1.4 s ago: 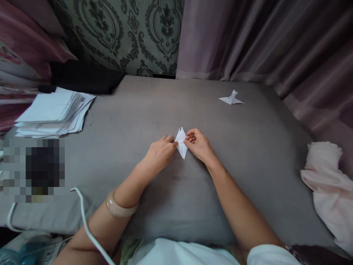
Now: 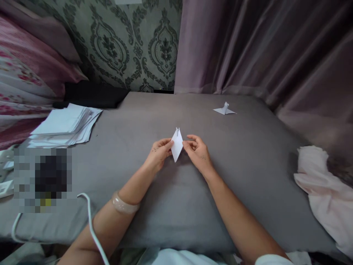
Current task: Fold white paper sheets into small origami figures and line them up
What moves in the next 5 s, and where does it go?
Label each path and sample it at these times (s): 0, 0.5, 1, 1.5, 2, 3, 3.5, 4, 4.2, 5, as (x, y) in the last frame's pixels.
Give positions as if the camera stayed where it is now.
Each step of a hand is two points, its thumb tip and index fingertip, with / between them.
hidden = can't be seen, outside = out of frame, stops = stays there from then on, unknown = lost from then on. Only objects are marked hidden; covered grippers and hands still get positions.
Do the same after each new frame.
left hand: (176, 141)/(177, 141) (175, 149)/(176, 147) (170, 154)/(177, 150) (170, 154)/(176, 150) (169, 154)/(176, 150) (174, 147)/(174, 150) stops
right hand: (184, 142)/(187, 137) (186, 148)/(185, 147) (190, 153)/(183, 149) (186, 155)/(183, 150) (186, 149)/(183, 151) (185, 147)/(186, 150) stops

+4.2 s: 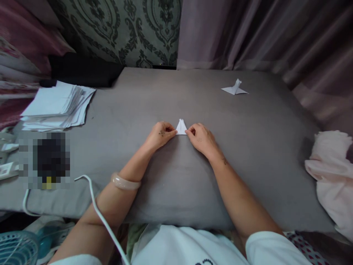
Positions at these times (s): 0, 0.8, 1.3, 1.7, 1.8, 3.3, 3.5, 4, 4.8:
white origami paper bird: (181, 128) (181, 128) (182, 127) (181, 128) (182, 128) (183, 126) (184, 125) (184, 126) (190, 127)
left hand: (177, 132)/(175, 134) (175, 132)/(177, 133) (177, 144)/(182, 143) (172, 144)/(176, 144) (171, 143)/(174, 144) (176, 131)/(177, 128) (178, 124)/(180, 121) (177, 129)/(176, 125) (183, 130)/(184, 126)
right hand: (187, 131)/(189, 134) (188, 131)/(189, 133) (188, 132)/(186, 133) (187, 132)/(188, 131) (188, 132)/(189, 131) (199, 126)/(196, 122) (198, 126)/(191, 123) (194, 128)/(193, 119) (188, 127)/(188, 125)

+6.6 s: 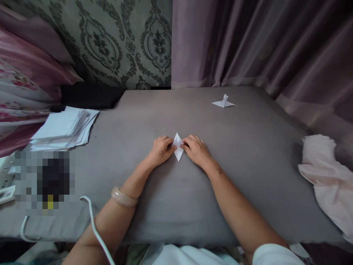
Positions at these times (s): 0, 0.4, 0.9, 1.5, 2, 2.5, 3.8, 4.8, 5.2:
left hand: (176, 147)/(173, 148) (177, 152)/(176, 142) (174, 149)/(176, 140) (172, 145)/(176, 145) (169, 147)/(179, 136) (176, 147)/(178, 137) (178, 148)/(177, 149) (182, 145)/(183, 146) (183, 146)/(183, 147)
right hand: (182, 146)/(181, 145) (191, 145)/(185, 138) (194, 140)/(190, 134) (193, 142)/(188, 137) (193, 142)/(187, 138) (193, 145)/(186, 140) (190, 146)/(187, 143) (181, 140)/(183, 146) (183, 140)/(185, 147)

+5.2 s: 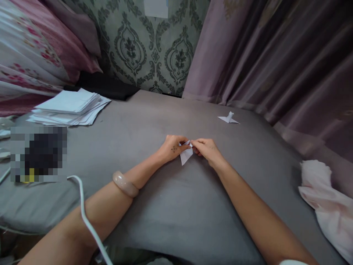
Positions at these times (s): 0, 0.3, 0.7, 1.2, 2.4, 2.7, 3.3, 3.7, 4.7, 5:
white origami paper bird: (186, 152) (186, 152) (187, 153) (188, 153) (181, 145) (187, 144) (185, 145) (185, 144) (187, 150) (188, 150)
left hand: (190, 146)/(189, 148) (190, 146)/(189, 148) (190, 146)/(189, 148) (191, 147)/(190, 148) (179, 145)/(177, 140) (187, 143)/(178, 136) (174, 136)/(176, 137) (175, 138)/(178, 139) (191, 147)/(188, 144) (191, 146)/(189, 145)
right hand: (190, 141)/(192, 148) (190, 143)/(192, 148) (190, 145)/(192, 148) (191, 145)/(192, 149) (197, 142)/(197, 144) (199, 141)/(198, 141) (201, 144)/(196, 142) (191, 153)/(193, 150) (190, 150)/(189, 151) (194, 148)/(192, 145)

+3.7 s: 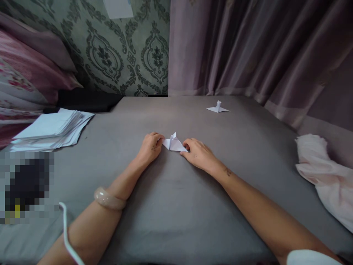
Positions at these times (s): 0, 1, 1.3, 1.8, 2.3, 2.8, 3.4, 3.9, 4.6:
white origami paper bird: (174, 144) (176, 150) stops
left hand: (163, 140)/(167, 140) (179, 146)/(177, 143) (179, 146)/(177, 145) (177, 145)/(179, 145) (179, 145)/(180, 144) (179, 144)/(181, 144) (180, 144)/(180, 145) (179, 144)/(181, 144) (177, 148)/(177, 136)
right hand: (182, 152)/(183, 148) (180, 149)/(179, 150) (182, 146)/(180, 144) (176, 142)/(179, 146) (178, 140)/(179, 145) (179, 143)/(181, 146) (183, 144)/(185, 145) (182, 145)/(181, 146) (185, 147)/(182, 144)

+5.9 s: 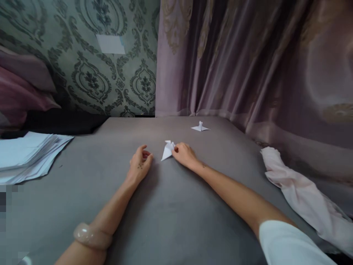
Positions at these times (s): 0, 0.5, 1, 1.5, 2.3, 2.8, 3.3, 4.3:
white origami paper bird: (168, 149) (180, 127) stops
left hand: (154, 155)/(151, 146) (153, 155)/(150, 150) (153, 156)/(152, 153) (151, 157)/(151, 155) (42, 159)/(46, 154) outside (29, 153)/(10, 150) (24, 155)/(4, 150)
right hand: (173, 154)/(173, 156) (185, 128)/(184, 129) (182, 128)/(185, 128) (176, 147)/(175, 147) (172, 158)/(170, 158) stops

